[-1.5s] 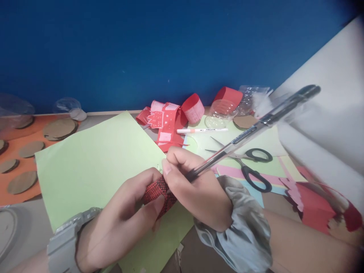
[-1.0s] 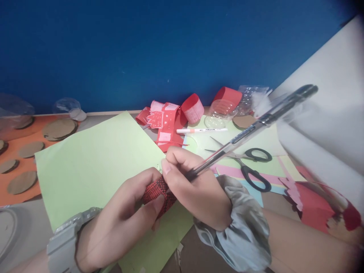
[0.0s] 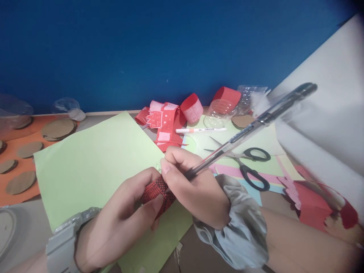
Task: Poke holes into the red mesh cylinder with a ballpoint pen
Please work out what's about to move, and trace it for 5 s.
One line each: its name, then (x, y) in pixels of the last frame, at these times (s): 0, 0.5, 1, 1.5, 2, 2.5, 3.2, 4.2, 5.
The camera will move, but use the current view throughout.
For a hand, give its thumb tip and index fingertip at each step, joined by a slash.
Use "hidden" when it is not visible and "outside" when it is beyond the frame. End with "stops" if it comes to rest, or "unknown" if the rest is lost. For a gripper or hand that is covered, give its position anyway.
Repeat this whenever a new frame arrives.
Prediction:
clear ballpoint pen with black cap: (239, 136) (239, 136) (247, 143) (263, 162) (255, 143) (247, 138) (242, 138) (241, 137) (239, 135)
left hand: (164, 197)/(162, 206) (165, 196)/(164, 207) (163, 189)/(157, 208) (160, 186)/(156, 207) (163, 191)/(154, 204) (160, 193)/(155, 204) (158, 189)/(155, 203) (157, 189)/(157, 199) (159, 189)/(159, 201)
right hand: (160, 167)/(179, 179) (160, 166)/(179, 179) (163, 162)/(182, 180) (167, 158)/(191, 180) (160, 166)/(182, 182) (161, 164)/(180, 180) stops

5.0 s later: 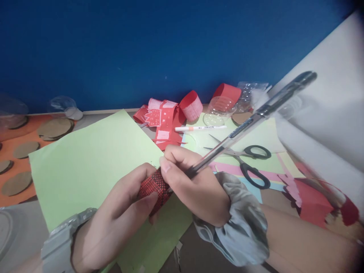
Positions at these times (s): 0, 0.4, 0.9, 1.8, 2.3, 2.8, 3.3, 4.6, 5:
clear ballpoint pen with black cap: (239, 132) (240, 134) (245, 135) (242, 136) (240, 136) (233, 137) (233, 136) (241, 136) (246, 136)
left hand: (158, 188)/(158, 201) (157, 187)/(155, 203) (158, 188)/(153, 204) (160, 190)/(153, 205) (160, 188)/(156, 196) (160, 186)/(152, 206) (160, 185)/(153, 204) (159, 186)/(152, 205) (160, 187)/(157, 196)
right hand: (159, 162)/(181, 178) (159, 163)/(179, 177) (160, 165)/(182, 180) (158, 173)/(180, 184) (158, 166)/(182, 179) (155, 170)/(179, 182) (156, 170)/(177, 182) (160, 166)/(181, 180) (161, 171)/(185, 186)

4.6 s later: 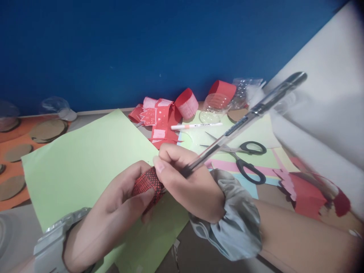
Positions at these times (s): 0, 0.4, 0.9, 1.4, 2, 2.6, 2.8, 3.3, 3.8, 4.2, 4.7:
clear ballpoint pen with black cap: (233, 131) (238, 131) (249, 135) (246, 133) (245, 133) (243, 132) (244, 132) (241, 132) (248, 134) (234, 129) (234, 129)
left hand: (155, 185)/(148, 204) (155, 185)/(153, 195) (154, 184)/(150, 195) (156, 184)/(152, 195) (155, 185)/(151, 195) (157, 184)/(152, 195) (157, 183)/(152, 193) (156, 183)/(152, 192) (156, 184)/(152, 196) stops

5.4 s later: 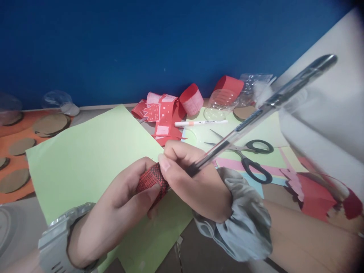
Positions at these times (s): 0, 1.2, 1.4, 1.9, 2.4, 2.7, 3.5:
clear ballpoint pen with black cap: (246, 126) (243, 127) (234, 129) (225, 130) stops
left hand: (160, 180)/(156, 193) (161, 180)/(156, 193) (161, 183)/(158, 191) (162, 183)/(159, 191) (162, 185)/(158, 192) stops
right hand: (156, 165)/(182, 178) (157, 163)/(181, 177) (157, 153)/(181, 173) (156, 154)/(179, 171) (154, 158)/(177, 171) stops

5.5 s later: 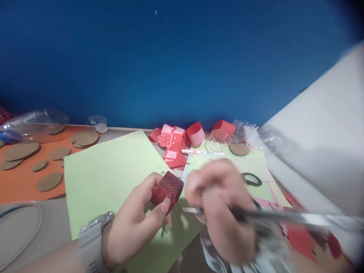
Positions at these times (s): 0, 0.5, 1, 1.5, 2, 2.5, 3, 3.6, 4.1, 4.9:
clear ballpoint pen with black cap: (279, 217) (250, 176) (240, 169) (227, 163) stops
red mesh-patterned cylinder: (167, 190) (171, 196) (171, 197) (169, 199) stops
left hand: (170, 194)/(170, 204) (175, 199)/(171, 218) (176, 199)/(173, 220) (175, 200)/(173, 216) (175, 203)/(174, 218) (174, 204)/(172, 217) stops
right hand: (178, 173)/(174, 179) (179, 172)/(193, 190) (178, 174)/(192, 190) (172, 175)/(188, 188) stops

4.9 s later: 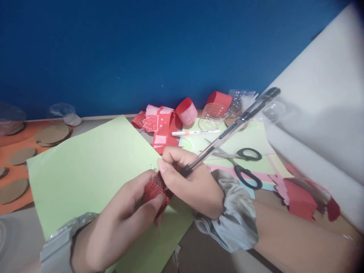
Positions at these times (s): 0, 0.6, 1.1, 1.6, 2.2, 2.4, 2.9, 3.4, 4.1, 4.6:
clear ballpoint pen with black cap: (222, 138) (218, 137) (216, 139) (212, 143) (223, 138) (217, 136) (219, 139) (218, 139) (217, 138) (216, 137)

